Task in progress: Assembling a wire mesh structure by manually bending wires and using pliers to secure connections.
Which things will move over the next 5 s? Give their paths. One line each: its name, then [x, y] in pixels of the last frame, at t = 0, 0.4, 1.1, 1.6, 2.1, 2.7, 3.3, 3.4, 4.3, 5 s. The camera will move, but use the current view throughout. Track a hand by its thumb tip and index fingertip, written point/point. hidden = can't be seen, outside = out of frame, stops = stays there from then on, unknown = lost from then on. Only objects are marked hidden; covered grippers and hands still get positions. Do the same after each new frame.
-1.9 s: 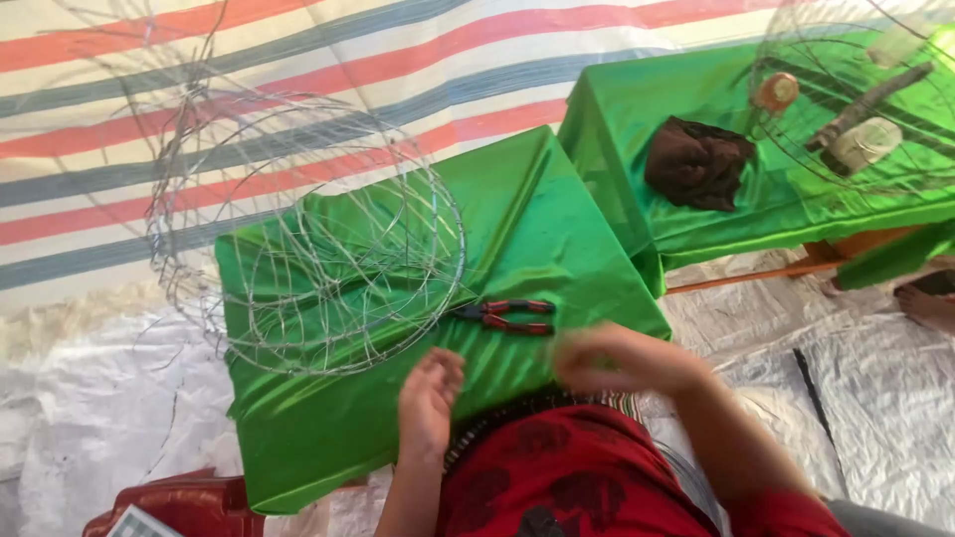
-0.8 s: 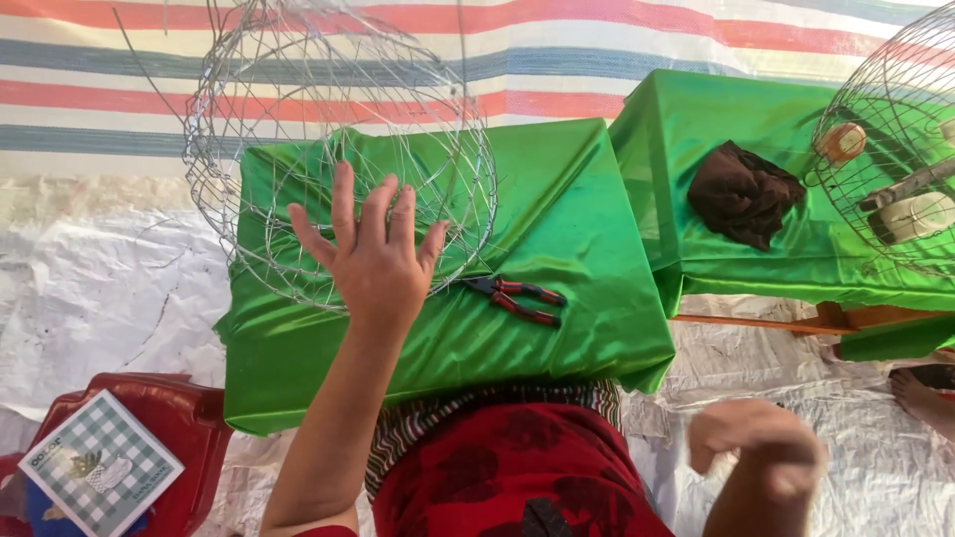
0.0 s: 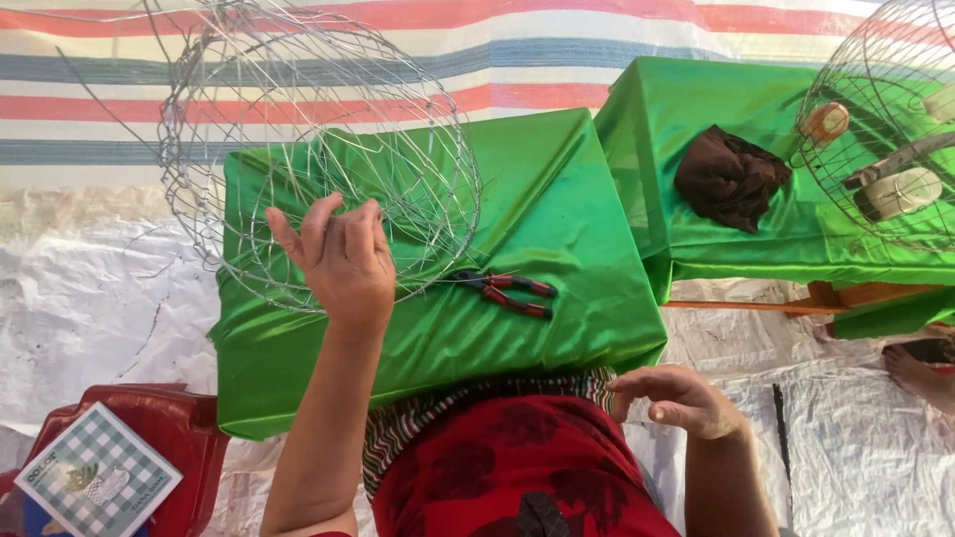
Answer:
silver wire mesh cage: [319, 161] [320, 159] [318, 155] [315, 157] [320, 157] [314, 185] [292, 199] [294, 203] [313, 174] [333, 165]
left hand: [371, 200]/[376, 209] [367, 198]/[362, 203] [363, 196]/[366, 206] [345, 198]/[340, 196] [368, 200]/[359, 186] [394, 283]/[388, 285] [392, 346]/[391, 346] [416, 357]/[418, 326] [374, 335]/[398, 330] [389, 306]/[387, 307]
right hand: [654, 413]/[612, 388] [651, 420]/[610, 394] [651, 423]/[612, 396] [648, 421]/[609, 395] [549, 378]/[530, 345] [329, 147]/[326, 146] [261, 205]/[259, 218] [298, 341]/[260, 229] [268, 338]/[310, 287] [325, 221]/[335, 211]

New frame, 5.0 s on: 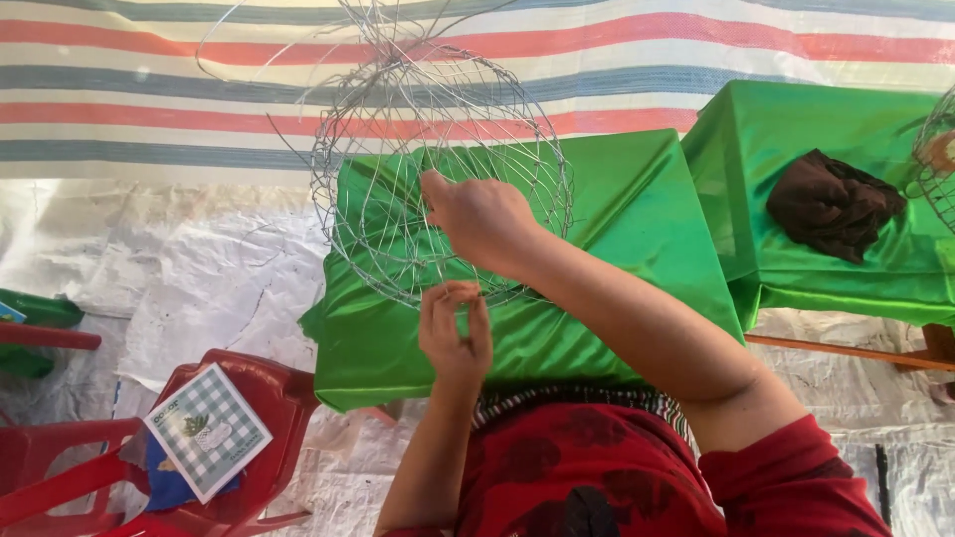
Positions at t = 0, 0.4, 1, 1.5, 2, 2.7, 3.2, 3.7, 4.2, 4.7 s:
left hand: [480, 296]/[477, 297] [477, 272]/[469, 281] [469, 283]/[453, 285] [463, 275]/[459, 274] [469, 266]/[466, 271] [453, 252]/[450, 260] [461, 267]/[451, 247] [461, 262]/[457, 236] [465, 261]/[457, 234] [453, 265]/[457, 256]
right hand: [433, 217]/[441, 209] [434, 215]/[439, 207] [461, 266]/[457, 267] [473, 312]/[465, 315] [508, 353]/[482, 354] [526, 409]/[514, 412] [528, 419]/[528, 414] [541, 413]/[510, 410] [481, 460]/[454, 453] [459, 527]/[412, 514]

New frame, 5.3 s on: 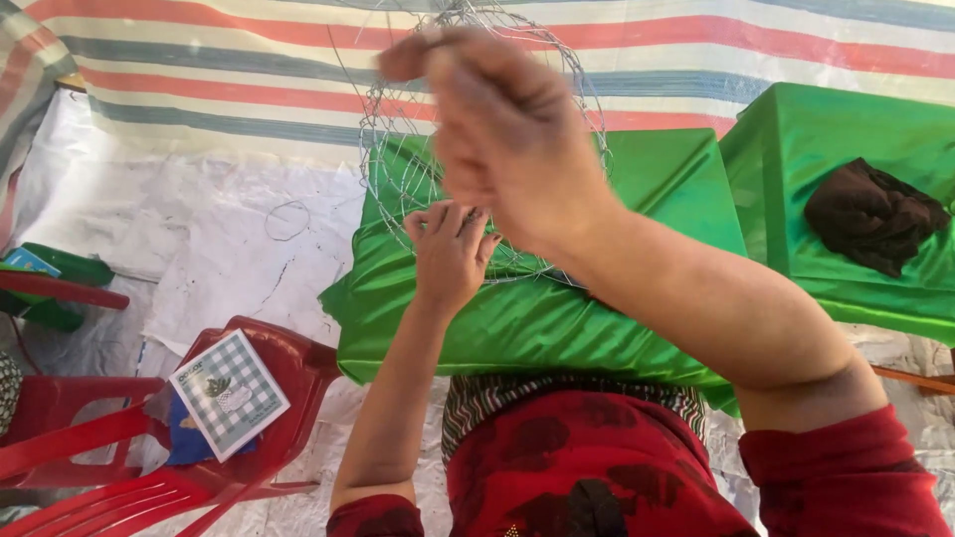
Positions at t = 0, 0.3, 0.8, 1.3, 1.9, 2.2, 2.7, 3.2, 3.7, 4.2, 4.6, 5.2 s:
silver wire mesh cage: [485, 146] [491, 137] [500, 131] [490, 137] [479, 127] [485, 123] [484, 121] [487, 121] [491, 118] [492, 119] [489, 126] [483, 139]
left hand: [500, 230]/[489, 207] [493, 232]/[487, 218] [482, 241]/[486, 242] [475, 220]/[478, 222] [511, 159]/[499, 169] [513, 160]/[508, 163] [514, 163]/[498, 124] [516, 159]/[512, 132] [531, 125]/[516, 131] [503, 123]/[511, 135] [512, 139]/[497, 106] [487, 280]/[486, 276]
right hand: [445, 65]/[390, 70] [326, 103]/[276, 100] [248, 17]/outside [246, 75]/outside [514, 239]/[521, 198] [523, 232]/[535, 191] [507, 223]/[501, 218] [543, 241]/[529, 220] [519, 239]/[507, 218] [528, 231]/[519, 231] [566, 271]/[558, 264] [512, 275]/[510, 266]

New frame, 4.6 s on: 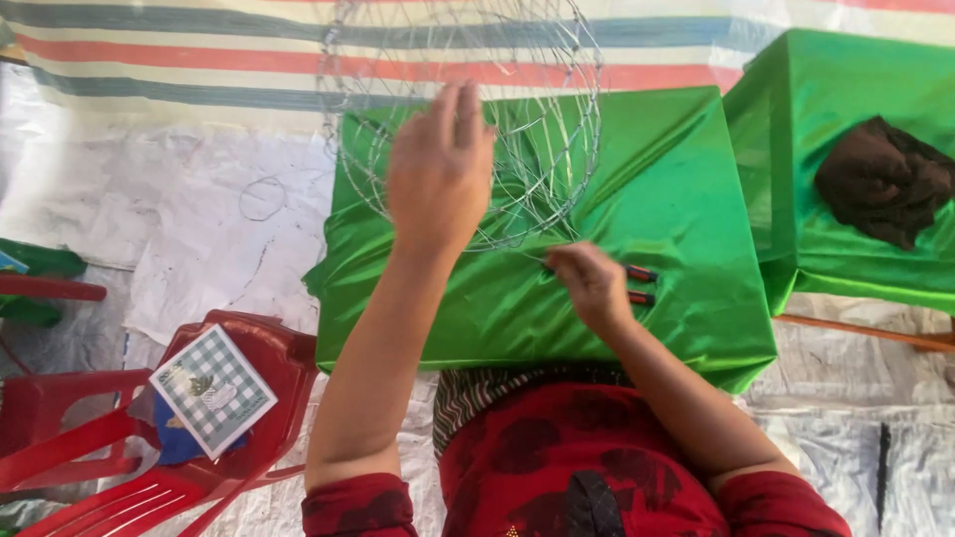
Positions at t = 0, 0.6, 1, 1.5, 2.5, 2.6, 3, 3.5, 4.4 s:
left hand: [490, 121]/[469, 84] [473, 270]/[472, 263] [492, 241]/[503, 239] [491, 238]/[492, 235] [494, 244]/[497, 240] [489, 244]/[494, 239] [489, 244]/[497, 244] [510, 255]/[502, 251] [488, 241]/[500, 235]
right hand: [557, 263]/[549, 255] [499, 265]/[497, 254] [518, 246]/[512, 243] [511, 251]/[510, 230] [499, 250]/[494, 211] [516, 246]/[499, 221] [511, 241]/[495, 240] [512, 237]/[502, 239] [516, 247]/[496, 214]

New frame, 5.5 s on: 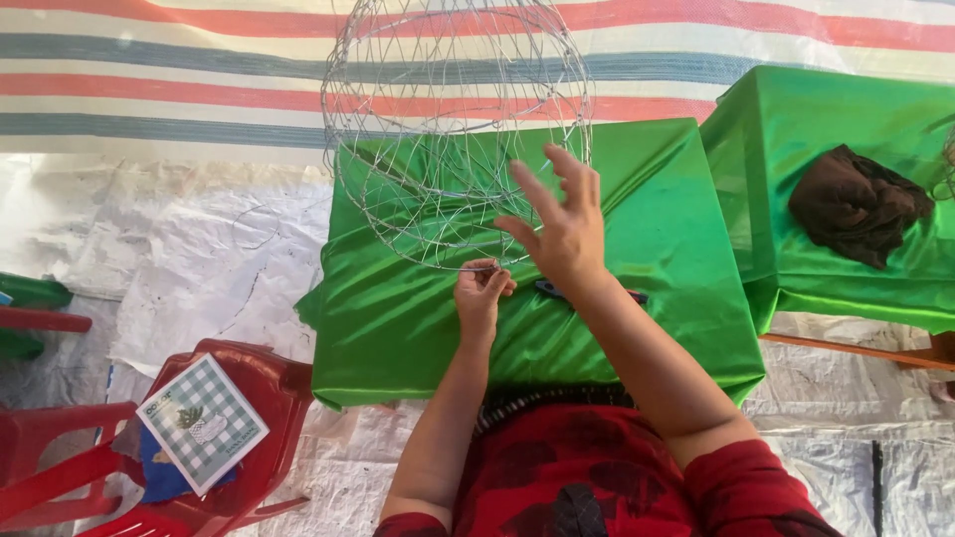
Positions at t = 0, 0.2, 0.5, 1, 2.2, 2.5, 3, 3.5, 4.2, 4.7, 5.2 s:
left hand: [506, 271]/[492, 262] [493, 266]/[491, 263] [500, 266]/[495, 264] [506, 264]/[498, 262] [500, 181]/[468, 184] [486, 176]/[474, 168] [473, 182]/[469, 162] [489, 185]/[476, 198] [478, 160]/[466, 171] [423, 233]/[414, 219] [540, 341]/[536, 340]
right hand: [493, 216]/[514, 166] [480, 202]/[500, 182] [484, 201]/[493, 184] [489, 203]/[487, 187] [514, 79]/[485, 121] [454, 114]/[436, 140] [441, 144]/[426, 170] [468, 96]/[442, 119] [505, 174]/[494, 117] [600, 319]/[593, 300] [578, 322]/[606, 312]

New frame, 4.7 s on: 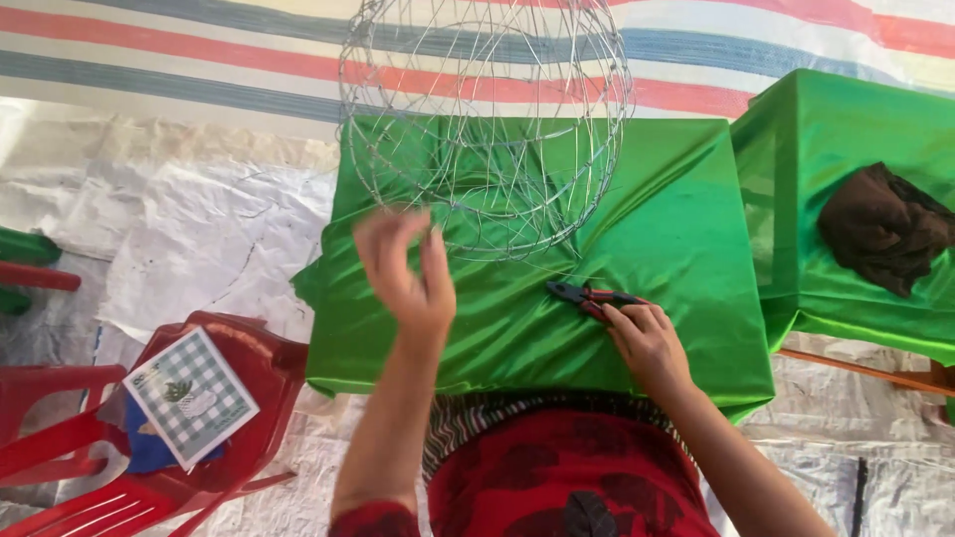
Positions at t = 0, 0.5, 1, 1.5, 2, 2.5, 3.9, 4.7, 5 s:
silver wire mesh cage: [485, 116] [485, 116] [485, 116] [485, 116] [485, 116] [471, 102] [472, 115] [465, 102] [468, 113]
left hand: [435, 231]/[426, 215] [546, 347]/[541, 344] [547, 346]/[541, 346] [526, 313]/[517, 286] [525, 230]/[487, 208] [472, 214]/[466, 214] [503, 242]/[508, 251] [503, 270]/[487, 250] [525, 155]/[445, 83]
right hand: [608, 326]/[603, 307] [585, 327]/[615, 319] [581, 314]/[610, 317] [583, 315]/[612, 319] [586, 316]/[612, 319] [581, 318]/[609, 323] [472, 109]/[471, 122] [472, 53]/[468, 74] [479, 58]/[481, 84]

